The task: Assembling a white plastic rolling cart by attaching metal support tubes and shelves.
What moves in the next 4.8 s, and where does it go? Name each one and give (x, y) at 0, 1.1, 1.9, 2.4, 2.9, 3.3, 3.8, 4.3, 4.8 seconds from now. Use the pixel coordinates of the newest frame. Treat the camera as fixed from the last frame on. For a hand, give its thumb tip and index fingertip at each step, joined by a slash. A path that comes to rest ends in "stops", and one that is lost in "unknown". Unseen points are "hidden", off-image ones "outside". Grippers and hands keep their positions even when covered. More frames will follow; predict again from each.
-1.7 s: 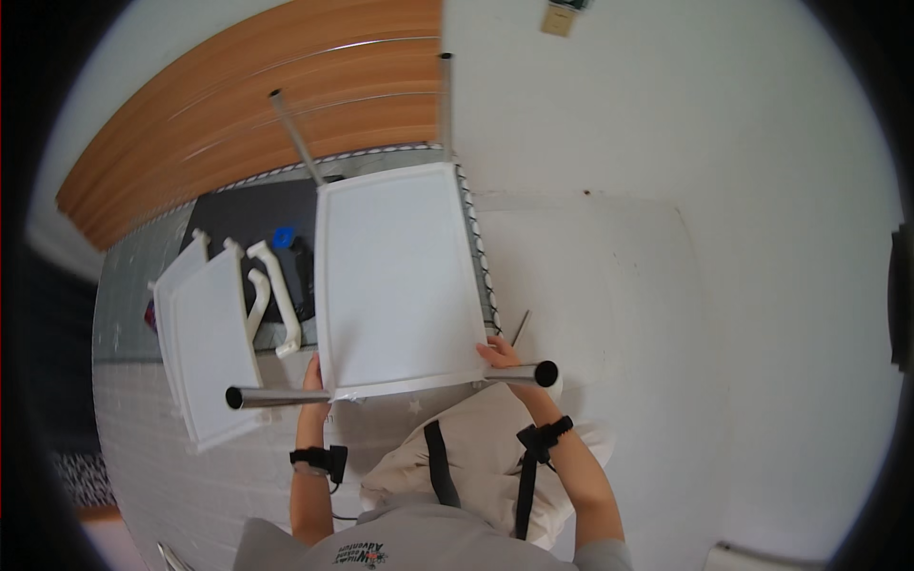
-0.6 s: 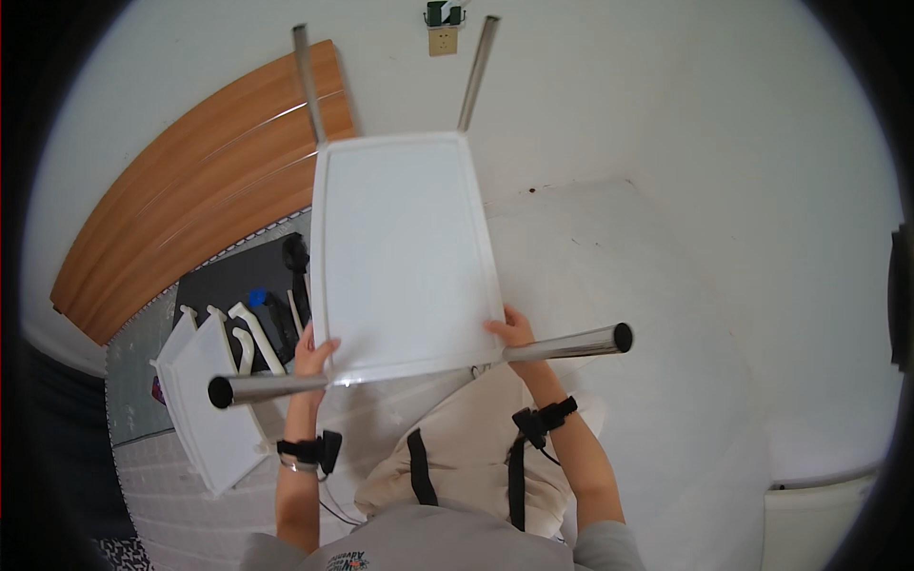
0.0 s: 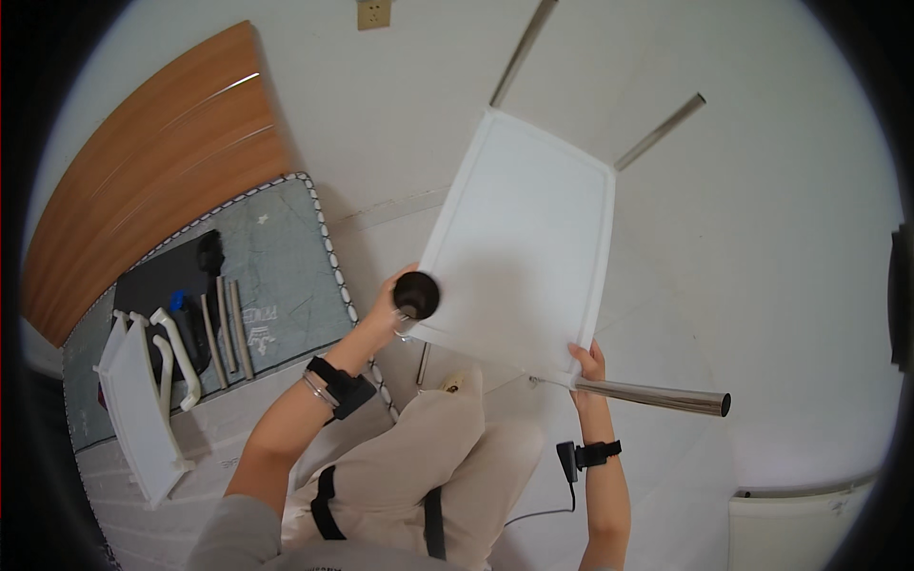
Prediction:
white cart shelf with four upright metal tubes: (520, 246) (461, 304) (465, 291) stops
loose metal support tube: (423, 363) (423, 363) (423, 363) (423, 363) (423, 363) (439, 359) (459, 354) (453, 402) (309, 464)
left hand: (430, 297)/(431, 266) (420, 332)/(416, 335) (394, 320)/(394, 321) (415, 311)/(422, 310) (413, 317)/(426, 312) (413, 315)/(425, 312) (413, 307)/(412, 291) (333, 427)/(332, 385) (331, 456)/(314, 417)
right hand: (571, 346)/(570, 331) (514, 340)/(512, 340) (511, 343)/(514, 345) (476, 374)/(478, 376) (432, 380)/(440, 371) (433, 375)/(436, 369) (478, 370)/(480, 368) (529, 404)/(539, 395) (368, 472)/(360, 458)

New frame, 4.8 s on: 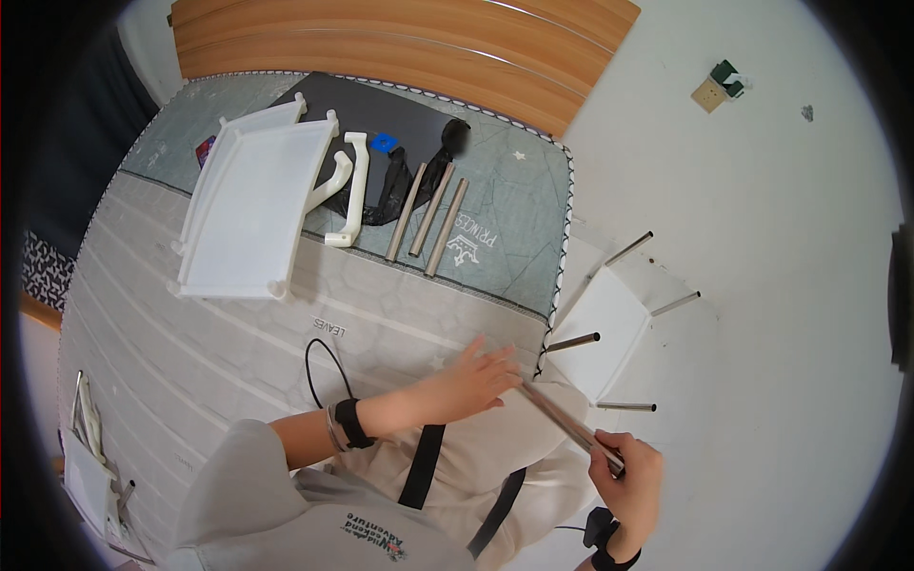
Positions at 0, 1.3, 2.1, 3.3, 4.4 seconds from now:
loose metal support tube: (568, 424) (458, 233) (458, 233) (458, 233) hidden
white plastic shelf tray: (257, 210) (257, 213) (251, 197) (335, 163) (582, 230)
left hand: (496, 409)/(521, 370) (201, 286)/(185, 300) (227, 259)/(234, 251) (251, 266)/(263, 244) (617, 229)/(605, 215)
right hand: (596, 453)/(603, 439) (539, 416)/(541, 405) (549, 466)/(551, 457) (543, 488)/(546, 481) (618, 438)/(621, 432)

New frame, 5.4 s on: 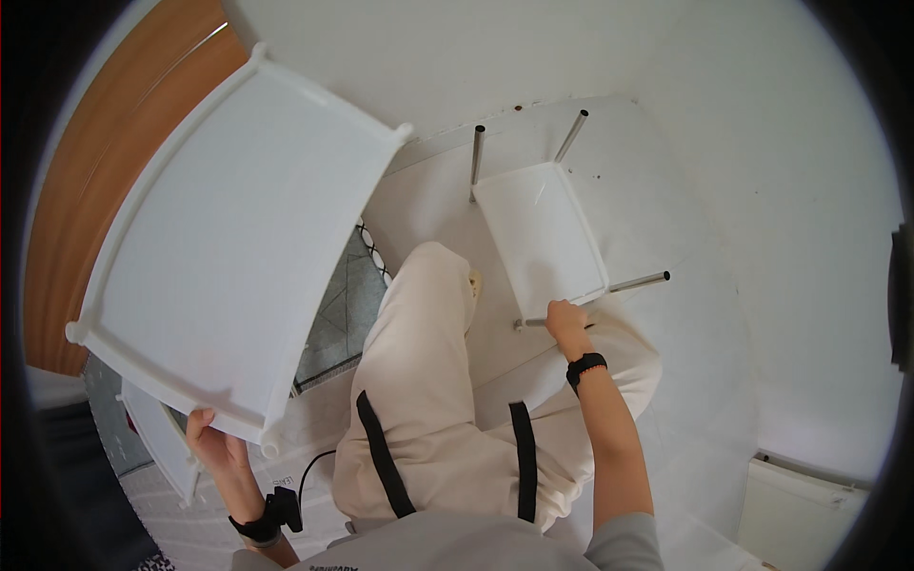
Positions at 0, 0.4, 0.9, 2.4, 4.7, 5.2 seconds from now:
white cart shelf with four upright metal tubes: (540, 241) (543, 250) (546, 254) (544, 270) (528, 306) (528, 306)
white plastic shelf tray: (236, 246) (243, 242) (262, 240) (242, 229) (642, 269) (596, 279)
left hand: (208, 413)/(202, 377) (202, 403)/(198, 366) (214, 405)/(209, 361) (165, 396)/(162, 351) (453, 141)/(457, 155) (490, 168)/(486, 191)
right hand: (555, 316)/(555, 315) (562, 330)/(561, 328) (567, 340)/(567, 339) (595, 337)/(598, 332) (701, 394)/(692, 385) (688, 372)/(684, 369)

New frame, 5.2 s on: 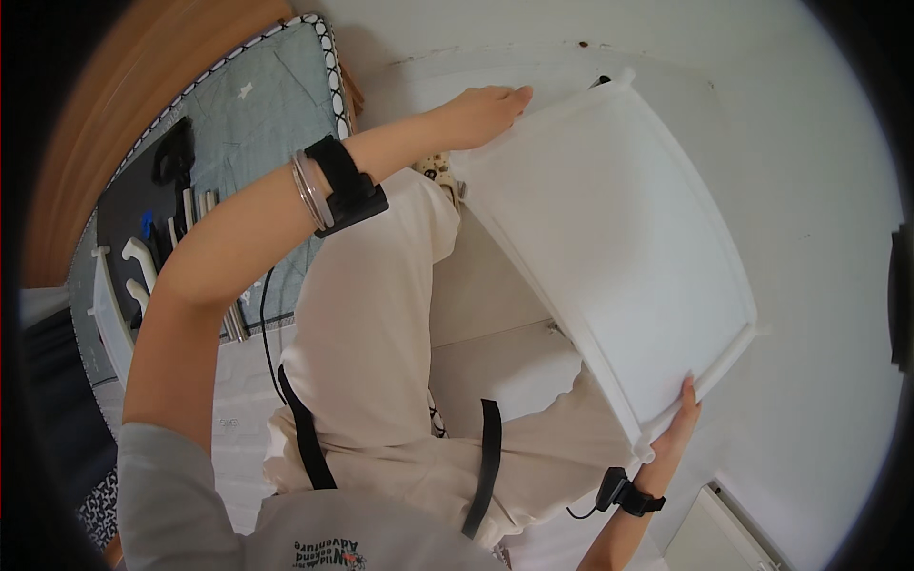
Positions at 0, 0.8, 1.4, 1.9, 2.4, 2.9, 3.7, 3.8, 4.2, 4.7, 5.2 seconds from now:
white plastic shelf tray: (621, 250) (611, 237) (608, 235) (610, 241) (625, 241) (625, 249) (618, 242) stops
left hand: (530, 89)/(515, 118) (510, 106)/(491, 119) (507, 115)/(491, 126) (506, 113)/(479, 118) (492, 127)/(469, 122) (487, 123)/(465, 121) (480, 118)/(455, 113) (479, 118)/(454, 113) (474, 116)/(450, 112) (475, 118)/(450, 114) (480, 123)/(458, 119)
right hand: (686, 377)/(681, 371) (683, 353)/(676, 346) (680, 352)/(675, 347) (680, 346)/(675, 343) (685, 336)/(675, 330) (660, 383)/(643, 374) (657, 365)/(648, 351) (656, 365)/(646, 352) (654, 364)/(646, 350) (652, 365)/(641, 352) (659, 357)/(640, 349)

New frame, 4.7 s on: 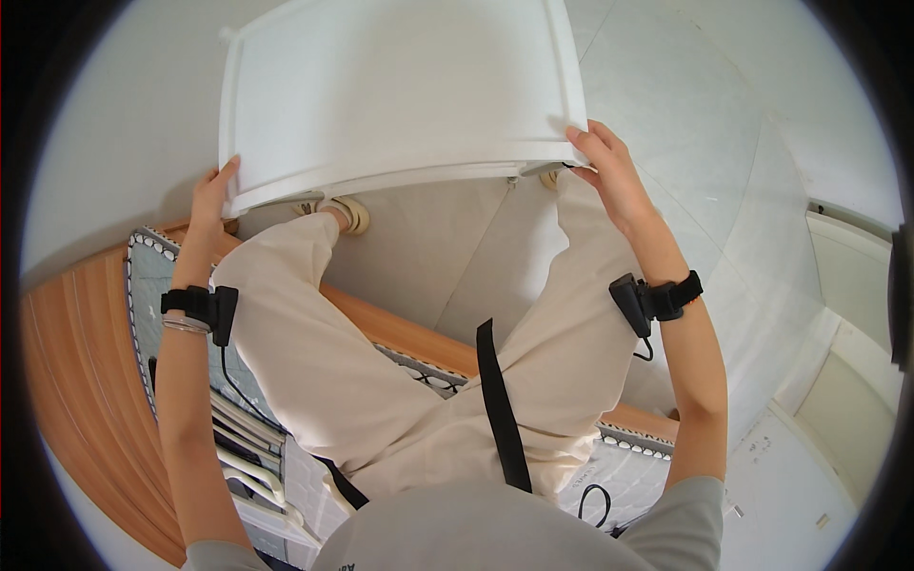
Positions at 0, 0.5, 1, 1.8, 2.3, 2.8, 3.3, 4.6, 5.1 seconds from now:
white plastic shelf tray: (400, 86) (396, 85) (390, 89) (381, 90) (378, 91) (379, 98) (380, 96) (389, 94) (379, 96)
left hand: (236, 158)/(236, 170) (239, 157)/(239, 167) (242, 154)/(241, 164) (231, 142)/(248, 158) (235, 143)/(243, 166) (227, 143)/(235, 164) (233, 140)/(241, 162) stops
right hand: (573, 131)/(566, 130) (570, 115)/(564, 129) (548, 93)/(581, 105) (558, 91)/(587, 97) (559, 94)/(584, 101) (553, 92)/(581, 99) (559, 87)/(584, 98) unknown

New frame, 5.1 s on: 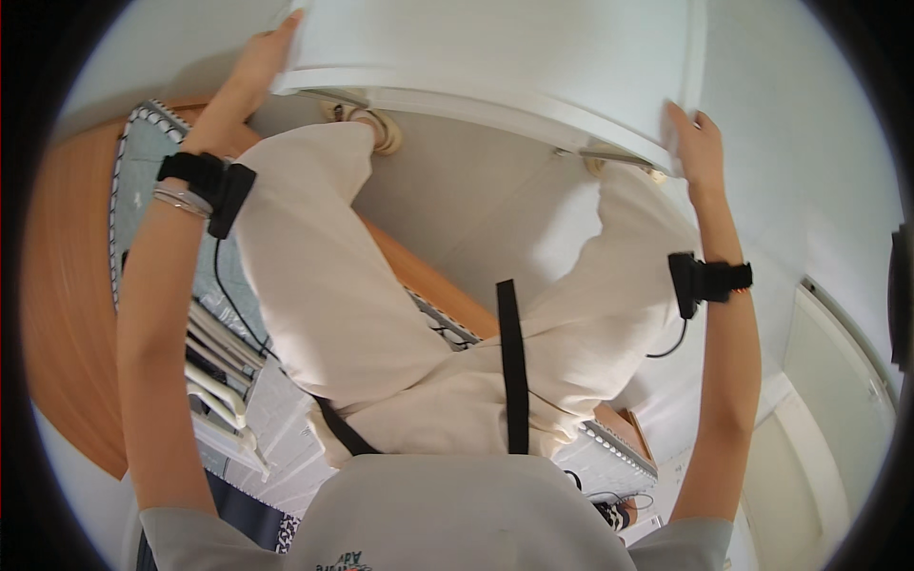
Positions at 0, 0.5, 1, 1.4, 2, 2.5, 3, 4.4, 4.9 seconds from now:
white plastic shelf tray: (493, 29) (497, 40) (495, 38) (498, 22) (505, 9) (493, 10) (489, 14) (499, 1) (513, 6)
left hand: (298, 20)/(288, 45) (296, 15)/(289, 43) (297, 20)/(290, 44) (301, 19)/(293, 50) (306, 16)/(301, 45) (309, 15)/(305, 45) (311, 14)/(310, 42) (313, 14)/(309, 37) (469, 101)/(440, 57)
right hand: (672, 107)/(679, 119) (671, 110)/(677, 121) (670, 108)/(674, 124) (672, 111)/(675, 123) (670, 92)/(672, 102) (662, 114)/(677, 125) (667, 112)/(675, 123) (667, 109)/(674, 118) (652, 106)/(662, 117)

